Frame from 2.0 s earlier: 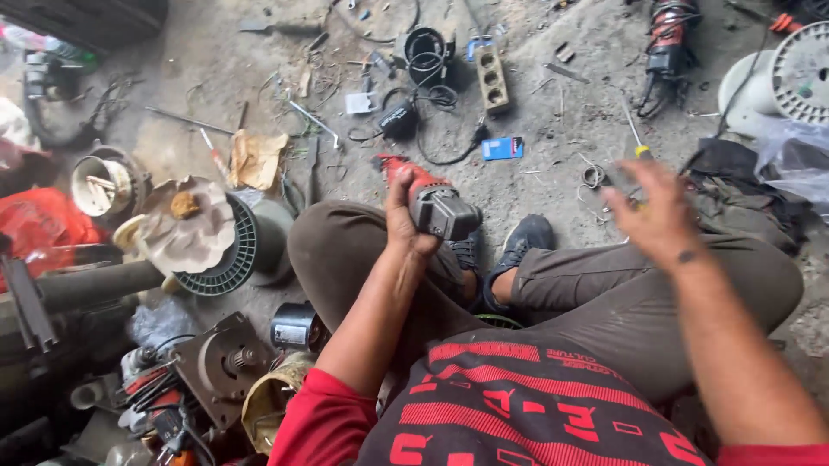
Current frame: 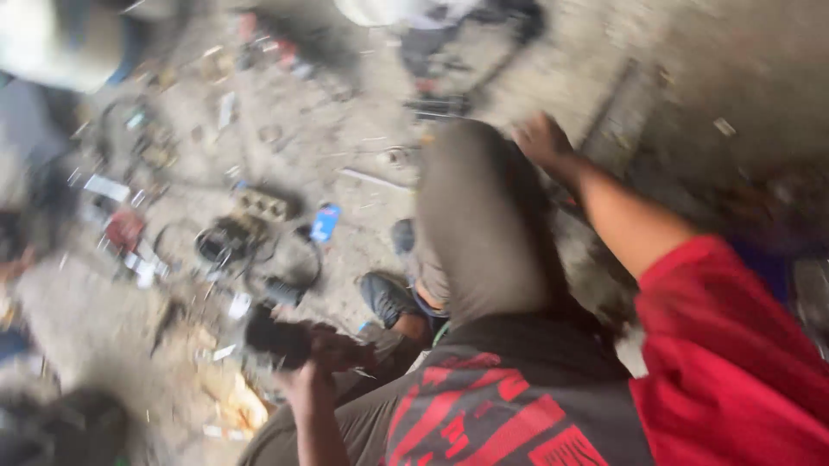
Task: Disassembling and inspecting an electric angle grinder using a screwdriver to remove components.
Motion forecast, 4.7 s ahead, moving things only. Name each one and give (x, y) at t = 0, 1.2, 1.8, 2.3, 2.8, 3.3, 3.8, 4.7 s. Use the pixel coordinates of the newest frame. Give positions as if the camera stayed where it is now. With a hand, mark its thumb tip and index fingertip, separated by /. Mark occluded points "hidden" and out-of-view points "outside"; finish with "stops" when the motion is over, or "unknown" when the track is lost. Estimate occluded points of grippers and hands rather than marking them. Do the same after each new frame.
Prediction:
red angle grinder with open rear housing: (304, 344) (434, 261) (423, 257) (409, 254) (410, 264) (418, 268) (424, 275) (424, 262)
hammer with dark handle: hidden (456, 180) (428, 172) (408, 203) (494, 106) (472, 142) stops
left hand: (322, 350)/(315, 335) (453, 279)/(415, 254) (446, 263)/(402, 239) (429, 270)/(393, 250) (409, 265)/(410, 248) (419, 274)/(421, 243) (417, 277)/(428, 248) (412, 258)/(429, 240)
right hand: (529, 135)/(530, 133) (489, 201)/(471, 176) (440, 211)/(455, 197) (434, 206)/(430, 189) (491, 119)/(488, 98) (388, 241)/(364, 224) (389, 239)/(377, 219) (408, 210)/(406, 188)

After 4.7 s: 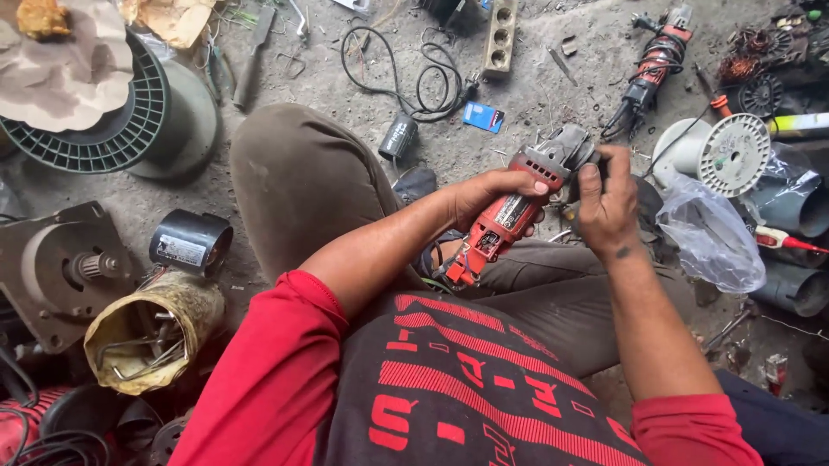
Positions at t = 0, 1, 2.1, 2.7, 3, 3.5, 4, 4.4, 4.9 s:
red angle grinder with open rear housing: (521, 201) (498, 162) (503, 161) (499, 154) stops
left hand: (537, 190)/(542, 197) (519, 149)/(509, 149) (525, 147)/(520, 151) (520, 144)/(509, 146) (533, 147)/(516, 146) (541, 149)/(525, 148) stops
right hand: (587, 168)/(594, 152) (611, 196)/(563, 189) (571, 210)/(574, 190) (522, 208)/(527, 200) stops

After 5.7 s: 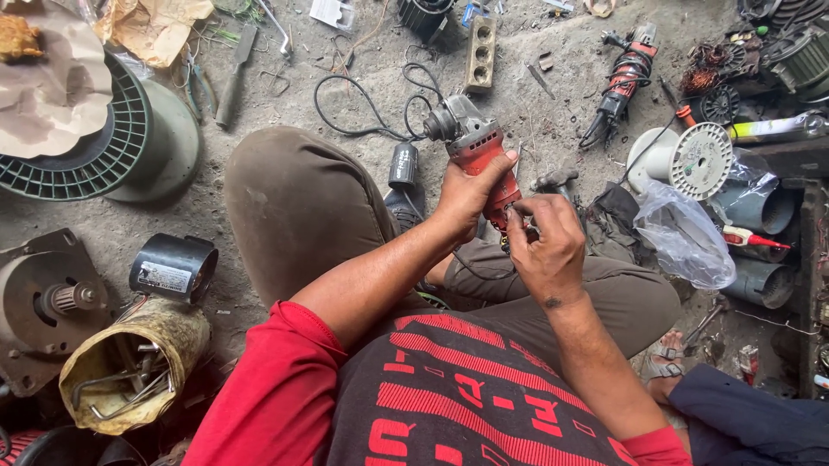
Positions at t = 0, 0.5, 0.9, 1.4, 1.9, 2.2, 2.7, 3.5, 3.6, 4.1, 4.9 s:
left hand: (522, 154)/(505, 155) (519, 156)/(499, 154) (516, 156)/(498, 155) (518, 157)/(499, 156) (510, 157)/(493, 156) (511, 157)/(495, 157) (502, 156)/(487, 156) (502, 160)/(484, 159) (500, 159)/(484, 158) (498, 155)/(482, 156) (500, 151)/(503, 152)

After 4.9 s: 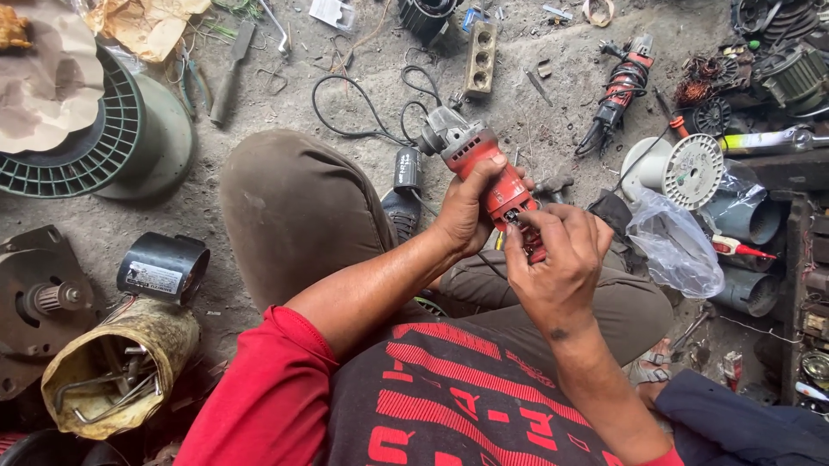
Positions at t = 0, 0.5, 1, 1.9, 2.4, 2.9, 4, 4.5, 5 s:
red angle grinder with open rear housing: (487, 175) (484, 170) (485, 180) (491, 186) (471, 188) (466, 179) outside outside outside
black plug with cord: (455, 102) (455, 102) (455, 102) (455, 102) (455, 102) (455, 102) (475, 114) (484, 83) (467, 90)
left hand: (500, 160)/(502, 160) (506, 165)/(493, 159) (503, 164)/(498, 171) (510, 167)/(499, 175) (500, 180)/(481, 176) (480, 155)/(474, 155) outside outside outside
right hand: (514, 224)/(520, 219) (517, 218)/(522, 217) (522, 222)/(512, 215) (562, 213)/(552, 203) (522, 223)/(525, 196) (623, 191)/(619, 180) (463, 113)/(470, 113) (489, 81)/(485, 89) (467, 103)/(467, 103)

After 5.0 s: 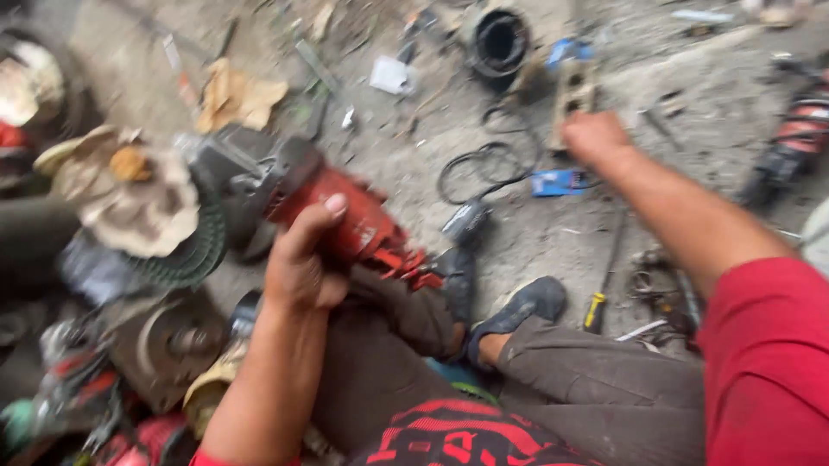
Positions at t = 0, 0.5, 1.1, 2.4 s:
red angle grinder with open rear housing: (317, 207) (318, 223) (337, 236) (325, 220)
beige power strip: (574, 104) (586, 154) (579, 166) (573, 172)
black plug with cord: (570, 132) (578, 175) (572, 192) (568, 202)
left hand: (333, 216)/(346, 188) (322, 238)/(341, 188) (359, 266)/(360, 204) (346, 203)/(333, 195)
right hand: (572, 147)/(572, 145) (578, 185)/(580, 190) (573, 196)/(575, 198) (569, 200)/(570, 198)

